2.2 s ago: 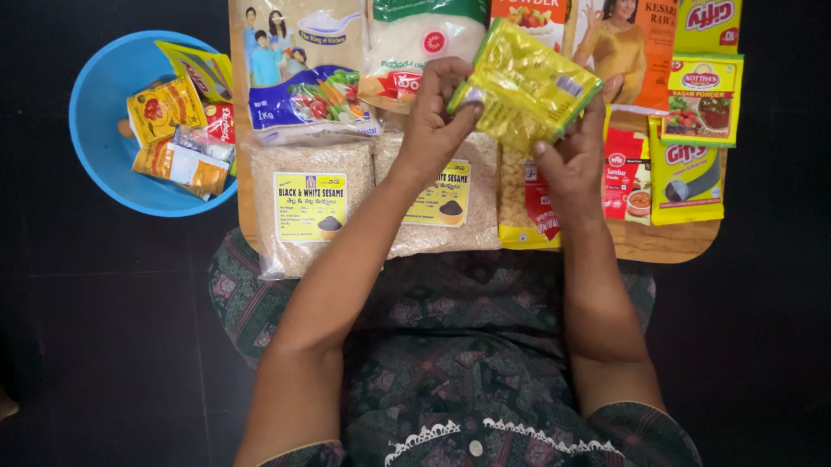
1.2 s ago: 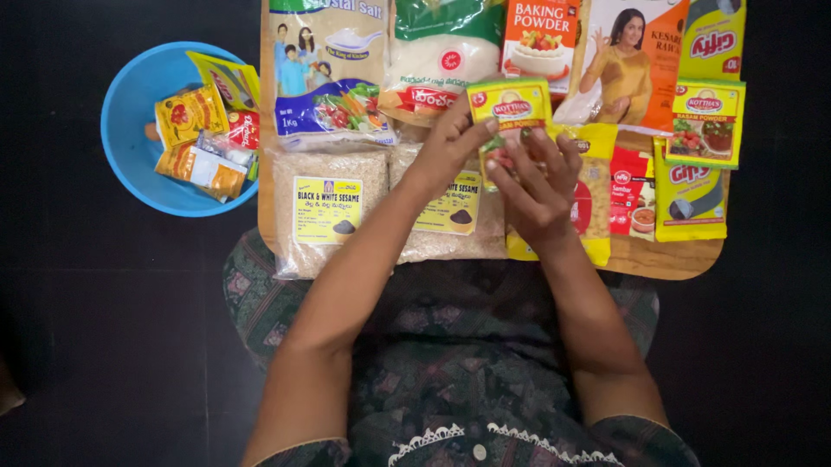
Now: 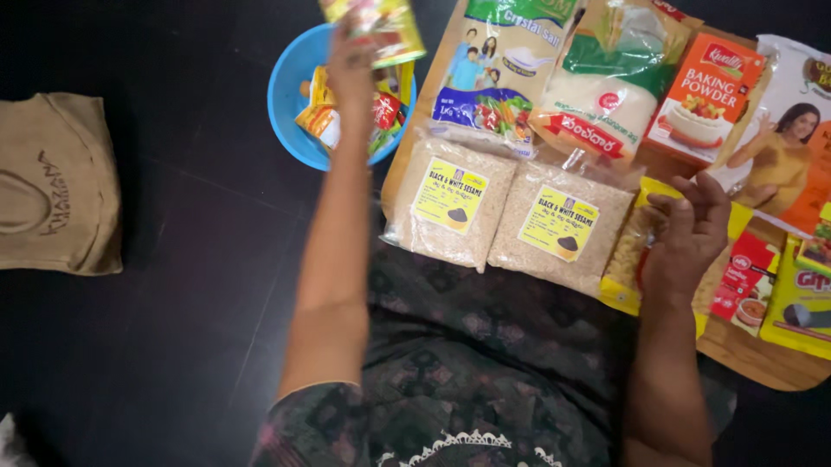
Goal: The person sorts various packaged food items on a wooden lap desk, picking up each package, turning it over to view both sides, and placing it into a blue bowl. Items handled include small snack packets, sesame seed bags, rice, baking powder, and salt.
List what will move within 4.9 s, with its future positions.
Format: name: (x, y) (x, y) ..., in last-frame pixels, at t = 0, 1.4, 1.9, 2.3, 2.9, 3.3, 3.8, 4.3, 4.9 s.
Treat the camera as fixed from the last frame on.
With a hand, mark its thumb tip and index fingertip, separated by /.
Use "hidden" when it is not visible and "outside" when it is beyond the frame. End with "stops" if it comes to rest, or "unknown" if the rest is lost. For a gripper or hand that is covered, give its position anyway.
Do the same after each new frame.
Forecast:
yellow-green rasam powder packet: (374, 21) (347, 123) stops
yellow-green rasam powder packet: (818, 244) (798, 198) (668, 164) (661, 155) (657, 149) (657, 133) (684, 156) (663, 161) (640, 160)
yellow Giffy packet: (802, 301) (802, 301) (802, 301) (802, 301) outside (719, 226) (704, 182) stops
left hand: (372, 44)/(358, 12) (644, 197)/(660, 149) (625, 177)/(654, 128) (621, 169)/(641, 119) (615, 161)/(635, 116) (619, 166)/(632, 109) (628, 197)/(651, 150) (631, 183)/(644, 172) (644, 189)/(614, 94)
right hand: (682, 200)/(703, 177) (809, 222)/outside (655, 207)/(700, 180) (683, 204)/(686, 192) outside (733, 218)/(773, 191) (695, 218)/(702, 199) (649, 205)/(692, 183) (637, 217)/(668, 186)

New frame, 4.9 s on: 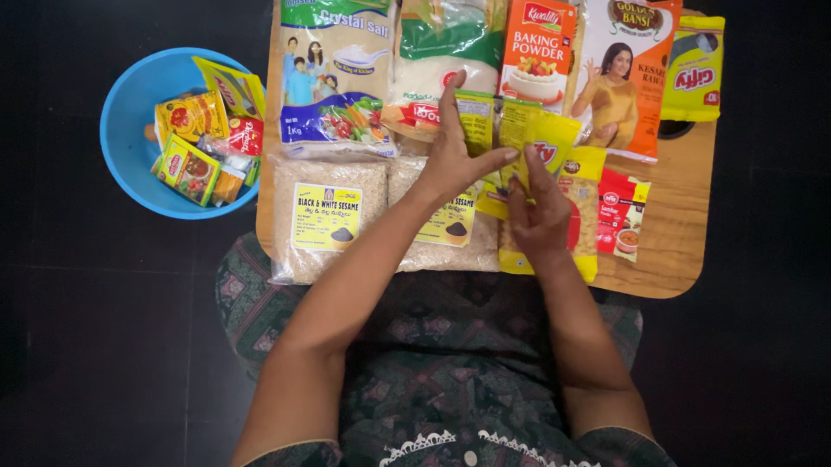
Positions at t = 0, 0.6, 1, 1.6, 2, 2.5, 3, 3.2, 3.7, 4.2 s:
yellow-green rasam powder packet: (493, 136) (503, 143) (509, 152) (524, 153) (527, 154) (528, 150) (550, 133) (538, 138) (497, 94) (257, 58)
left hand: (513, 155)/(459, 70) (518, 165)/(478, 76) (515, 180)/(501, 85) (497, 165)/(494, 91) (501, 154)/(517, 104) (506, 155)/(516, 98) (503, 163)/(492, 87) (501, 149)/(505, 104) (459, 97)/(464, 80) (223, 71)/(232, 73)
right hand: (516, 183)/(532, 149) (522, 188)/(547, 150) (524, 192)/(540, 139) (541, 177)/(539, 153) (541, 171)/(539, 150) (548, 166)/(547, 145) (557, 161)/(574, 141) (542, 164)/(559, 141) (595, 150)/(602, 134) (523, 180)/(587, 111)

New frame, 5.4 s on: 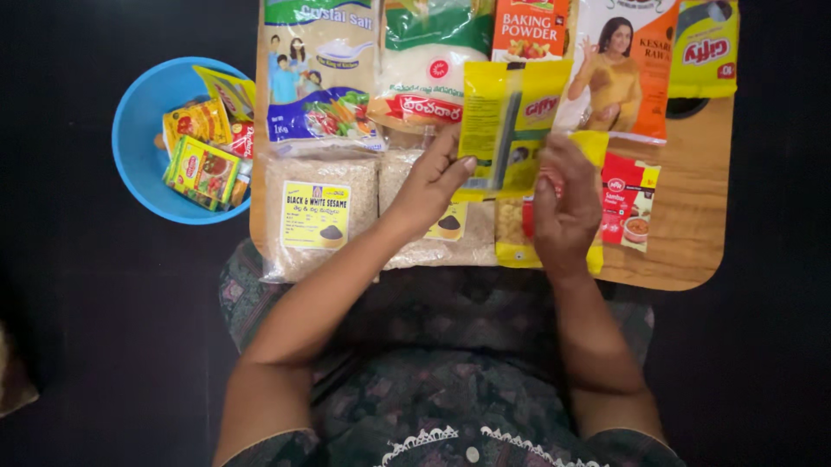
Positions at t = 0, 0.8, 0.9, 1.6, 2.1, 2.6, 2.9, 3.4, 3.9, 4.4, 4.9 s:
yellow Giffy packet: (512, 127) (179, 94) (154, 126) (210, 162) stops
red sambar powder packet: (628, 202) (628, 202) (628, 202) (631, 202) (653, 195) (530, 146) (521, 121) (514, 127) (498, 139) stops
left hand: (475, 164)/(483, 127) (192, 136)/(146, 108) (159, 151)/(115, 128) (320, 119)/(243, 79) (509, 146)/(516, 121) (513, 155)/(515, 125) (501, 129)/(493, 120) (491, 119)/(488, 126) (488, 110)/(498, 109) (483, 103)/(494, 107) (479, 101)/(495, 98)
right hand: (542, 176)/(549, 146) (706, 143)/(708, 127) (704, 145)/(704, 126) (621, 188)/(669, 170) (670, 185)/(689, 175) (552, 151)/(575, 123) (526, 157)/(525, 150) (532, 155)/(525, 149) (527, 158)/(516, 165) (526, 160)/(521, 155) (522, 166)/(530, 162)

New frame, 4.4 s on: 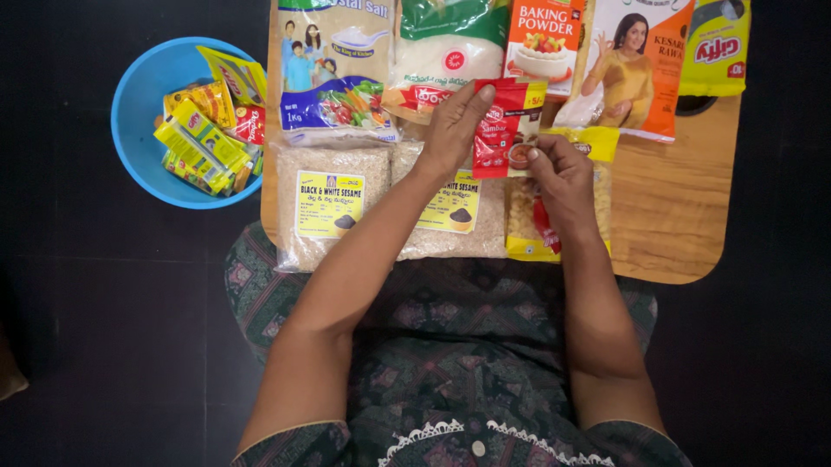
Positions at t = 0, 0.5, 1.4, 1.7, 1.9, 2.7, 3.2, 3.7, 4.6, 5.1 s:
red sambar powder packet: (508, 128) (511, 125) (523, 119) (522, 120) (527, 123) (541, 116) (538, 132) (518, 145) (535, 151) (525, 156)
left hand: (490, 90)/(501, 94) (486, 87)/(502, 84) (516, 124)/(514, 131) (513, 118)/(517, 109) (524, 131)/(511, 89) (520, 154)/(514, 67) (519, 153)/(518, 131) (527, 153)/(500, 116) (522, 164)/(517, 136) (521, 161)/(518, 143)
right hand: (532, 151)/(526, 145) (527, 157)/(535, 153) (546, 146)/(548, 129) (542, 151)/(537, 147) (545, 148)/(540, 145) (544, 149)/(547, 146) (535, 152)/(543, 134) (523, 170)/(517, 158) (544, 144)/(549, 130) (565, 134)/(559, 138)

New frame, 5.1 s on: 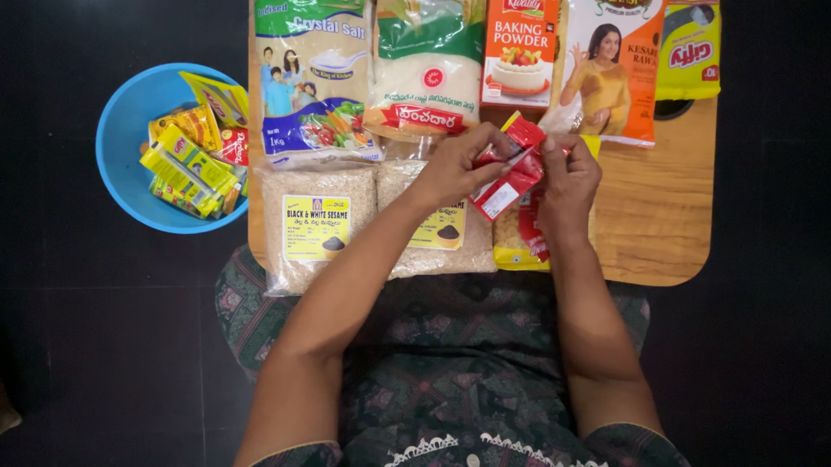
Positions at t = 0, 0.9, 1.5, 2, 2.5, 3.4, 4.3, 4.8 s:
red sambar powder packet: (509, 165) (519, 132) (520, 123) (171, 72) (167, 196) stops
yellow Giffy packet: (688, 48) (688, 48) (688, 48) (688, 48) (688, 48) (697, 43) (535, 127) (543, 122)
left hand: (507, 169)/(502, 152) (510, 165)/(519, 135) (505, 144)/(496, 82) (190, 94)/(167, 68) (240, 106)/(197, 71) (496, 146)/(501, 130) (499, 132)/(499, 96) (508, 146)/(514, 124)
right hand: (549, 141)/(543, 146) (570, 159)/(568, 123) (559, 140)/(565, 121) (548, 137)/(549, 121) (658, 131)/(664, 120) (675, 75)/(710, 73) (613, 128)/(597, 111) (560, 138)/(562, 113)

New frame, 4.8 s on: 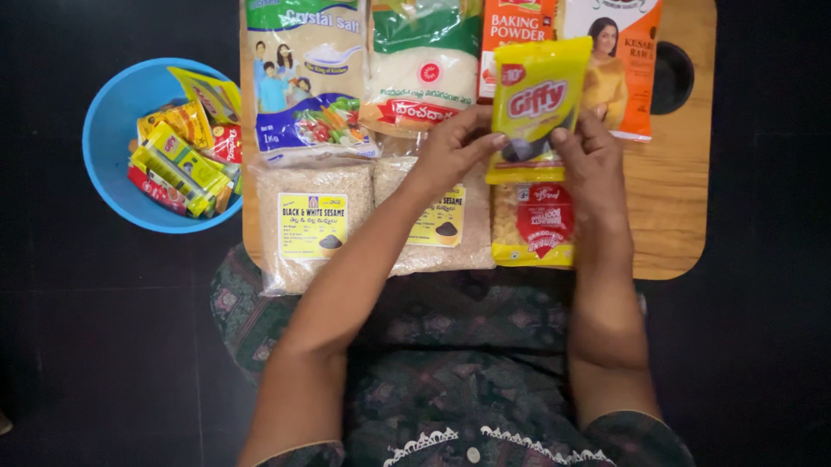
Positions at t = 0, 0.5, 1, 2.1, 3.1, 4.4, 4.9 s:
yellow Giffy packet: (538, 110) (528, 87) (512, 100) (511, 104) (491, 107) (479, 103) (522, 129)
left hand: (503, 139)/(508, 116) (488, 139)/(482, 96) (480, 126)/(487, 104) (487, 132)/(488, 88) (483, 137)/(423, 59) (466, 130)/(471, 108) (478, 142)/(474, 54)
right hand: (554, 129)/(555, 104) (543, 140)/(552, 105) (515, 141)/(556, 92) (534, 145)/(545, 102) (499, 159)/(521, 116) (514, 144)/(527, 133) (567, 146)/(570, 140)

